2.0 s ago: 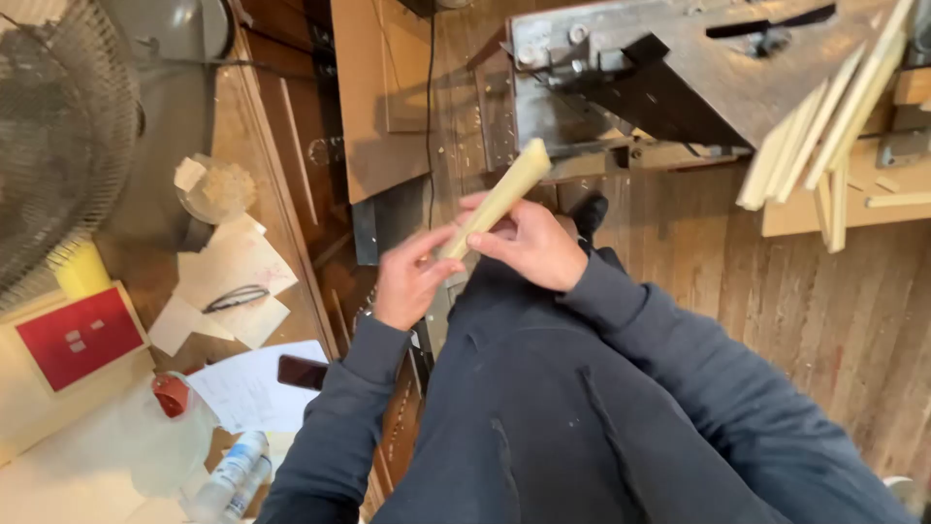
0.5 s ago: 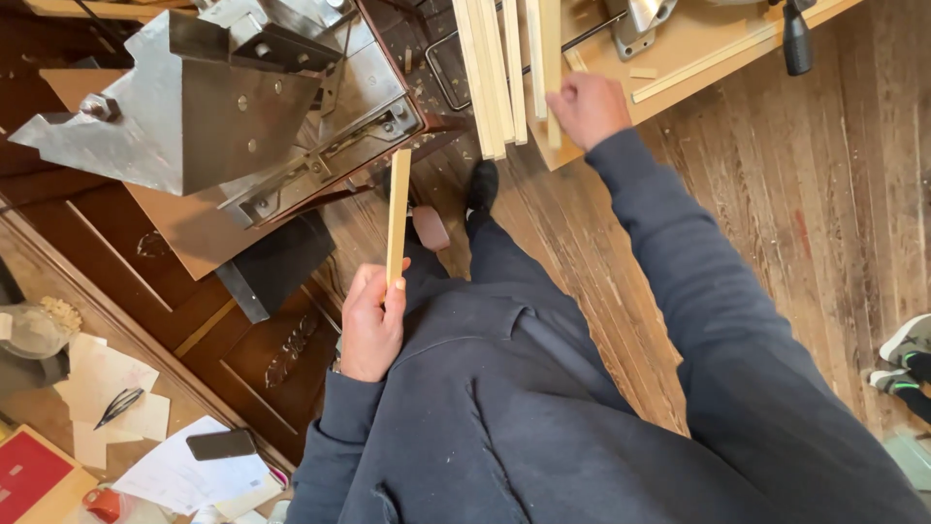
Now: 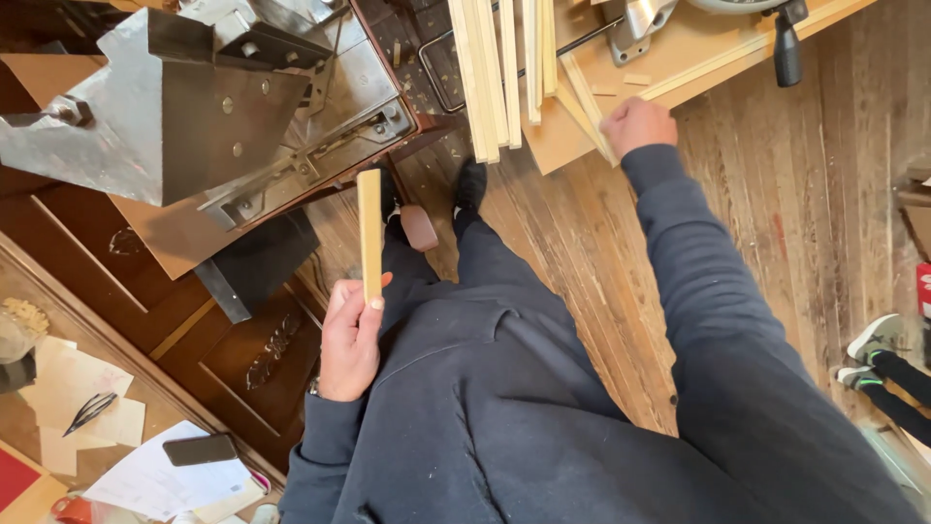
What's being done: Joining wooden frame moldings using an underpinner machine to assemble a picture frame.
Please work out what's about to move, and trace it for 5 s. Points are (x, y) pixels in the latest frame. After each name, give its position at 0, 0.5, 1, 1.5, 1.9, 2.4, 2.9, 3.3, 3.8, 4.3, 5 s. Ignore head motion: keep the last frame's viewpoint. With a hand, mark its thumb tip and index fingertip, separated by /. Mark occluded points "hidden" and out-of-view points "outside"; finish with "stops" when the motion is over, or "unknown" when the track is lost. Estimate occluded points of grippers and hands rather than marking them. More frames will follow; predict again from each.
short pale wooden molding strip: (370, 237) (369, 244) (410, 244) (414, 308) (407, 289) (408, 294) (407, 294) (382, 284) (344, 271) (268, 230) (277, 201)
short pale wooden molding strip: (588, 105) (607, 148) (423, 239) (426, 306) (411, 285) (412, 290) (411, 290) (379, 282) (340, 275) (260, 236) (270, 207)
left hand: (379, 300)/(385, 277) (382, 298)/(388, 286) (404, 297)/(396, 284) (401, 307)/(400, 303) (370, 266)/(345, 237) (366, 267)/(349, 243) (369, 264)/(352, 250) (332, 276)/(338, 271) (302, 298)/(311, 287) (235, 258)/(242, 244) (237, 226)/(242, 214)
right hand: (608, 120)/(617, 121) (602, 173)/(612, 169) (420, 272)/(415, 262) (437, 307)/(453, 291) (419, 277)/(419, 290) (420, 282)/(423, 298) (413, 301)/(419, 299) (404, 287)/(413, 275) (346, 273)/(351, 266) (264, 246)/(260, 229) (274, 255)/(257, 200)

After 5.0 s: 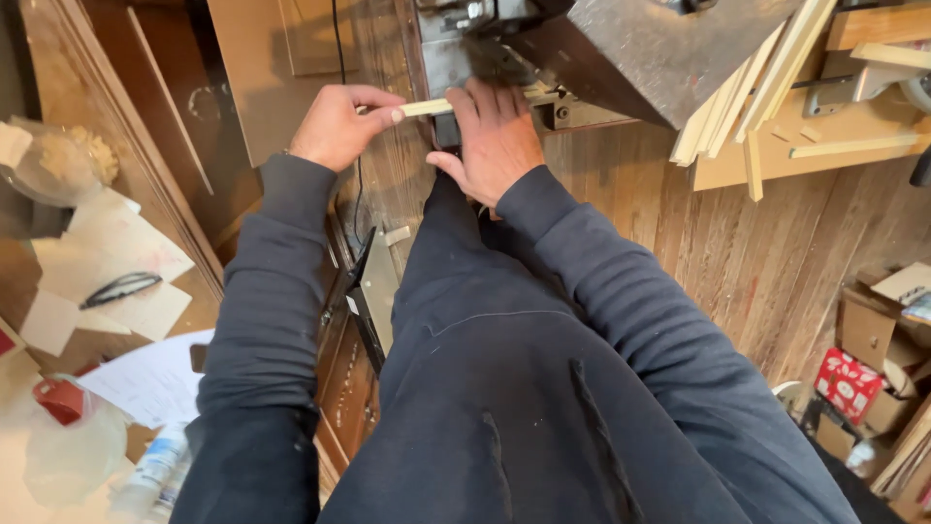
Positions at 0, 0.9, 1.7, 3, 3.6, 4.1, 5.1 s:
short pale wooden molding strip: (460, 103) hidden (463, 116) stops
short pale wooden molding strip: (461, 106) hidden (459, 116) (456, 126) stops
left hand: (397, 115)/(399, 103) (392, 108)/(386, 114) (416, 119)/(421, 110) (422, 124)/(424, 114) stops

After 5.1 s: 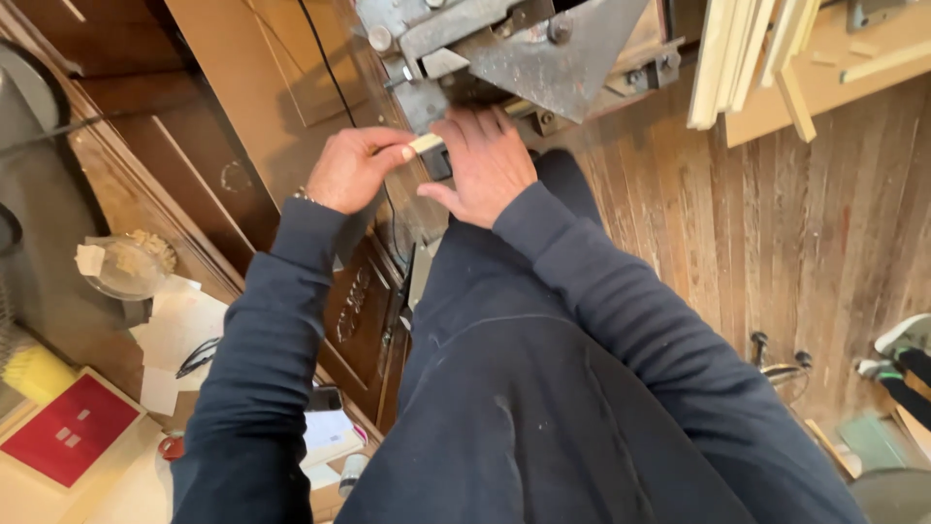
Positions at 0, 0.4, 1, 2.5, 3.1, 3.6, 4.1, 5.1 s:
short pale wooden molding strip: (455, 131) (441, 146) (436, 227) (676, 133) (703, 141) (707, 144) (750, 132) (739, 224)
short pale wooden molding strip: (457, 134) (443, 140) (430, 213) outside outside outside hidden hidden
short pale wooden molding strip: (793, 100) (793, 100) (793, 100) (856, 28) (791, 114) (797, 135) (835, 121) (772, 217)
left hand: (409, 155)/(412, 144) (389, 182)/(390, 160) (395, 260)/(383, 234) (674, 199)/(670, 195) (694, 202)/(691, 197) (698, 207)/(693, 198) (730, 199)/(723, 193) (701, 227)/(698, 226)
right hand: (422, 192)/(439, 126) (428, 180)/(418, 142) (441, 245)/(422, 226) (887, 6)/(887, 2) (785, 144)/(791, 130) (782, 167)/(759, 151) (800, 163)/(783, 139) (772, 234)/(784, 203)

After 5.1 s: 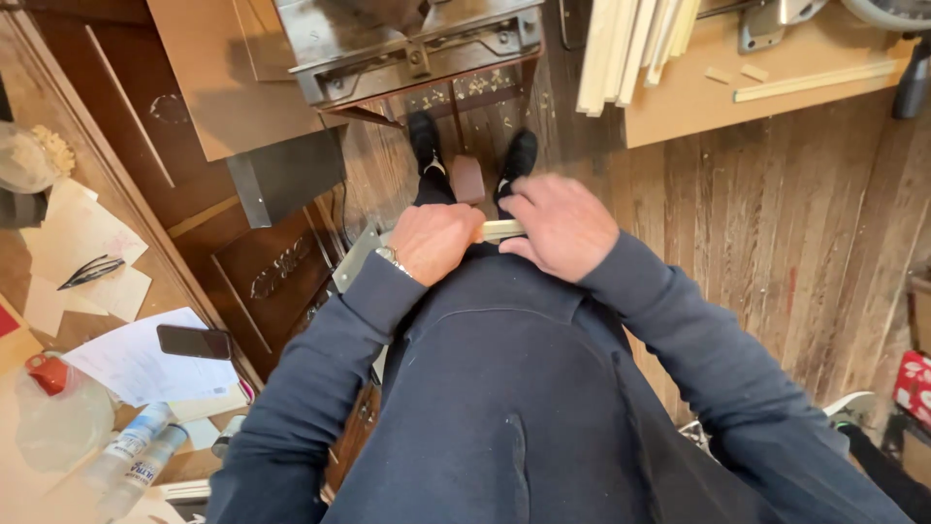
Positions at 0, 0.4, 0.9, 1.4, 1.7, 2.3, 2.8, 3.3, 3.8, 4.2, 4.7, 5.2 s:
short pale wooden molding strip: (492, 231) (433, 213) (380, 209) (327, 168) (285, 122) (268, 73) (267, 76) (271, 84) (285, 91) (279, 81) (305, 67) (298, 67)
short pale wooden molding strip: (503, 226) (443, 206) (390, 203) (330, 167) (288, 124) (270, 76) (269, 78) (273, 85) (287, 92) (281, 82) (306, 70) (299, 70)
left hand: (470, 231)/(471, 230) (399, 181)/(395, 150) (345, 164)/(339, 143) (252, 146)/(261, 154) (233, 144)/(250, 133) (215, 92)/(233, 76) (232, 107)/(230, 70) (234, 113)/(221, 92) (244, 110)/(243, 103) (175, 69)/(206, 68) (244, 83)/(265, 70) (246, 74)/(268, 65)
right hand: (501, 243)/(518, 215) (441, 217)/(441, 227) (390, 216)/(391, 220) (334, 177)/(336, 171) (280, 125)/(283, 124) (254, 116)/(253, 62) (258, 117)/(246, 70) (263, 135)/(254, 86) (263, 139)/(251, 85) (279, 127)/(273, 72) (276, 122)/(276, 60) (255, 121)/(268, 53)

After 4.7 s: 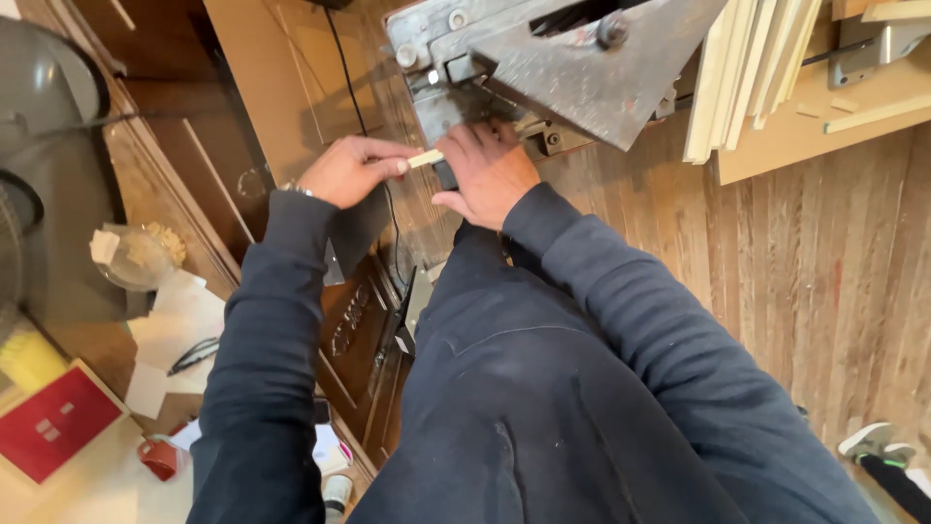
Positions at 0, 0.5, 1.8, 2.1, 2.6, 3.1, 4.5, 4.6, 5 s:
short pale wooden molding strip: (463, 147) (458, 148) (460, 149) (463, 139) (465, 144) (463, 143) (435, 155) (421, 181) (519, 280)
short pale wooden molding strip: (464, 150) (459, 151) (461, 152) (464, 142) (466, 147) (464, 146) (436, 158) (422, 185) (521, 285)
left hand: (403, 167)/(416, 151) (409, 160)/(421, 147) (417, 160)/(428, 146) (414, 154)/(425, 137) (405, 159)/(419, 145) (405, 157)/(417, 144) (375, 176)/(389, 161) (357, 207)/(372, 189) (468, 274)/(485, 272)
right hand: (436, 202)/(441, 145) (421, 204)/(435, 140) (430, 186)/(443, 138) (424, 186)/(441, 135) (424, 189)/(441, 141) (424, 188)/(443, 141) (443, 164)/(440, 140) (443, 183)/(441, 170) (550, 283)/(550, 280)

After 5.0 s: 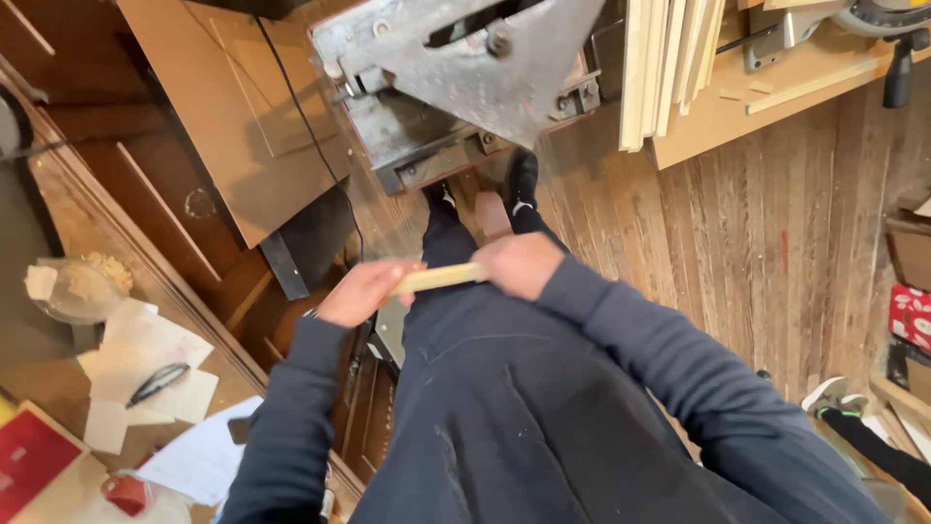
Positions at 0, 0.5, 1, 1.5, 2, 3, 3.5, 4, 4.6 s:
short pale wooden molding strip: (454, 274) (621, 159) (634, 146) (628, 147) (621, 143) (571, 225) (613, 192) (574, 232) (580, 242)
short pale wooden molding strip: (457, 278) (645, 156) (715, 123) (720, 140) (687, 147) (737, 114) (739, 124) (694, 163) (689, 136)
left hand: (401, 271)/(421, 268) (620, 164)/(619, 157) (637, 146)/(641, 144) (641, 141)/(667, 127) (636, 148)/(656, 132) (562, 193)/(589, 210) (578, 156)/(636, 170) (557, 194)/(584, 225) (562, 206)/(588, 235)
right hand: (484, 275)/(485, 271) (635, 192)/(617, 190) (701, 154)/(689, 162) (730, 150)/(662, 160) (652, 202)/(644, 183) (747, 129)/(699, 136) (737, 152)/(690, 147) (711, 166)/(709, 161) (708, 131)/(707, 126)

